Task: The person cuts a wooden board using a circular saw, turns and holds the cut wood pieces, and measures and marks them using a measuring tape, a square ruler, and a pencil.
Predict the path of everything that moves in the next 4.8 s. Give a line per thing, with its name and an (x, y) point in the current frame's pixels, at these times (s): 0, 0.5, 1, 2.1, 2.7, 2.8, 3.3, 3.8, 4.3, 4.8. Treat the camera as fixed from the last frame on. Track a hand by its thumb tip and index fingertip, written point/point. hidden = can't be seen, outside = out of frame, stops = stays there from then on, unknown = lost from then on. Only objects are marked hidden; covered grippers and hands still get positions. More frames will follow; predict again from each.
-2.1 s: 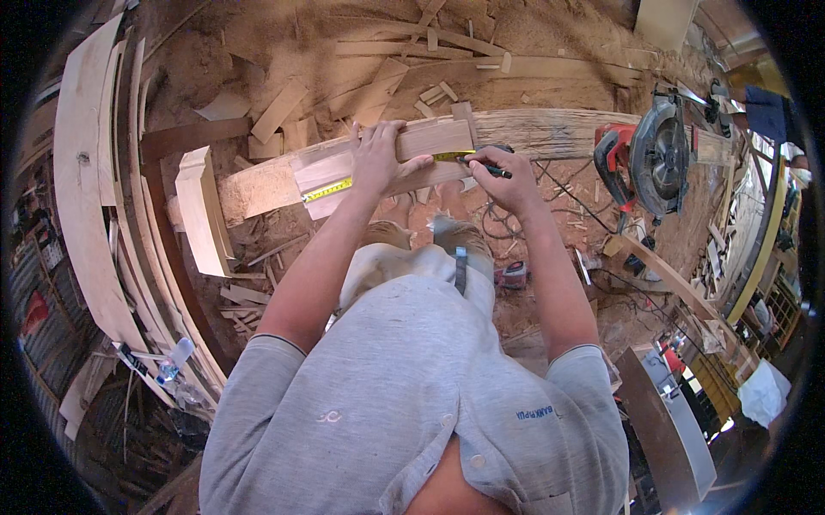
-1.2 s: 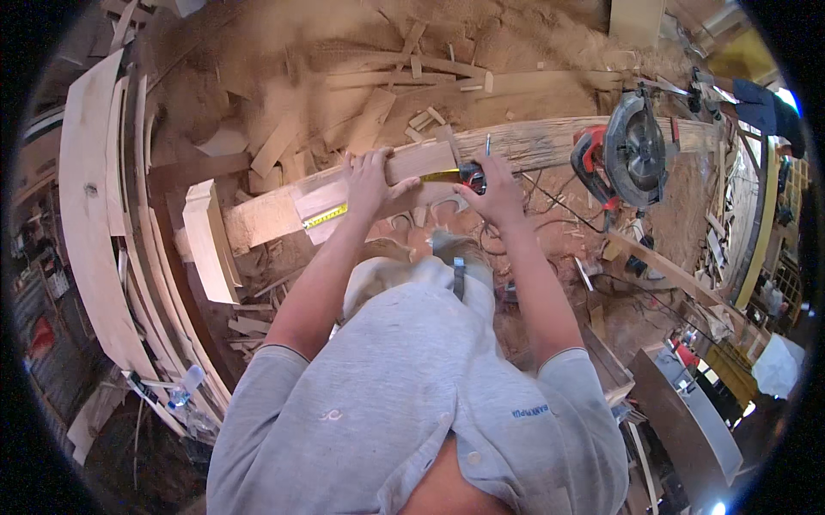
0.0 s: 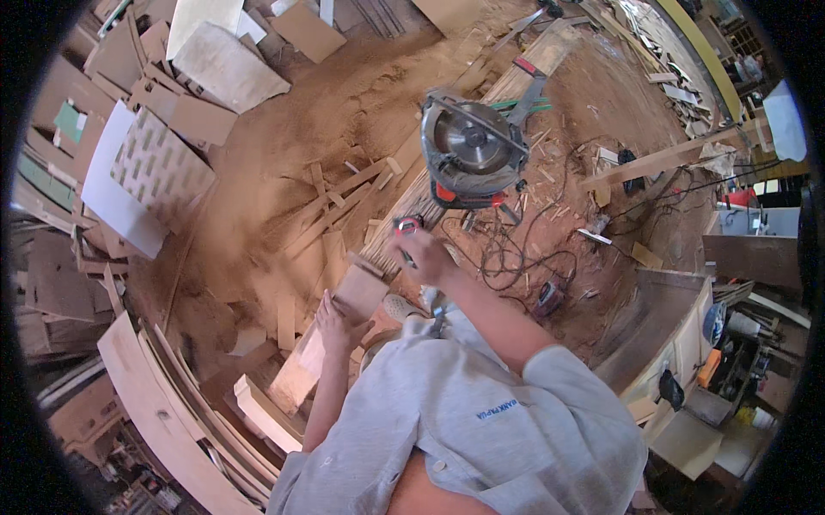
metal try square with red handle: (527, 98) (527, 98) (538, 88) (348, 297) (352, 306) (352, 307) (351, 306) (318, 357) (332, 418) (322, 438)
short flat wooden board: (343, 315) (343, 315) (343, 315) (343, 315) (343, 315) (343, 315) (343, 315) (342, 329) (356, 330) (341, 365)
dark pencil: (406, 256) hidden hidden hidden (423, 313) (434, 298) (418, 282) (404, 286) (415, 293) hidden
left hand: (370, 324)/(327, 293) (365, 326)/(321, 297) (361, 332)/(324, 304) (324, 304)/(307, 298) (336, 294)/(317, 283) (336, 294)/(317, 282) (339, 295)/(321, 281) (282, 344)/(289, 354) (313, 372)/(311, 372) (309, 401)/(290, 386)
right hand: (396, 252)/(398, 245) (536, 116)/(544, 131) (531, 114)/(536, 125) (403, 319)/(410, 309) (405, 315)/(420, 313) (415, 297)/(427, 303) (402, 280)/(411, 278) (388, 302)/(395, 285) (405, 316)/(403, 296) (392, 335)/(378, 329)

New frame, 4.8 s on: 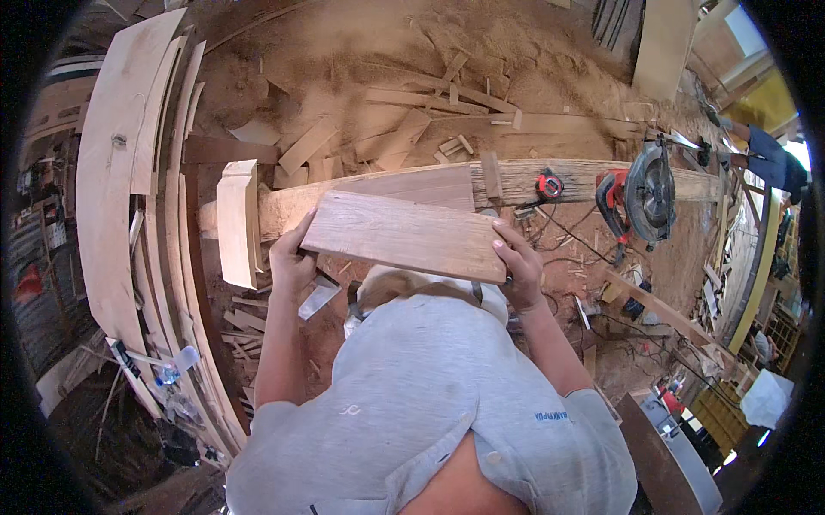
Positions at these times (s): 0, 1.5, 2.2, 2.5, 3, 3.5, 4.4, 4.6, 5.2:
metal try square with red handle: (316, 297) (324, 316) (326, 291) (331, 282) (336, 271) (386, 186) (466, 202) stops
short flat wooden board: (405, 237) (407, 252) (404, 226) (407, 215) (411, 198) (418, 199) stops
dark pencil: hidden hidden hidden (487, 208) (488, 192) (451, 222) (498, 238) (507, 234) (521, 229)
left hand: (319, 242)/(315, 211) (323, 275)/(327, 242) (342, 230)/(329, 235) (345, 215)/(328, 231) (346, 202)/(327, 215) (340, 99)/(333, 135) (446, 171)/(440, 149) stops
right hand: (490, 255)/(495, 241) (484, 255)/(487, 244) (464, 241)/(473, 195) (465, 222)/(470, 194) (475, 192)/(487, 183) (441, 227)/(448, 215) (489, 225)/(489, 230) (500, 221)/(498, 227) (514, 213)/(505, 221)

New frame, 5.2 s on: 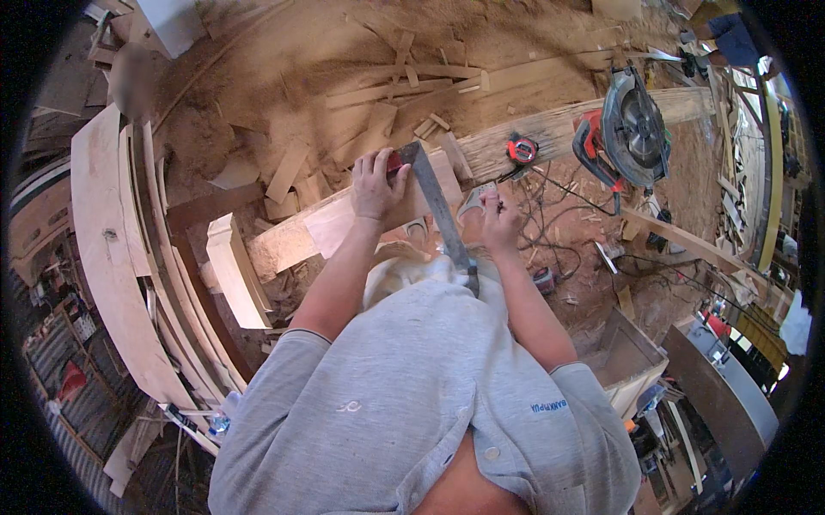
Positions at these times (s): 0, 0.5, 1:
dark pencil: (500, 203) (463, 176) (463, 205)
right hand: (488, 189)/(483, 199) (450, 166)/(446, 157) (452, 199)/(446, 189)

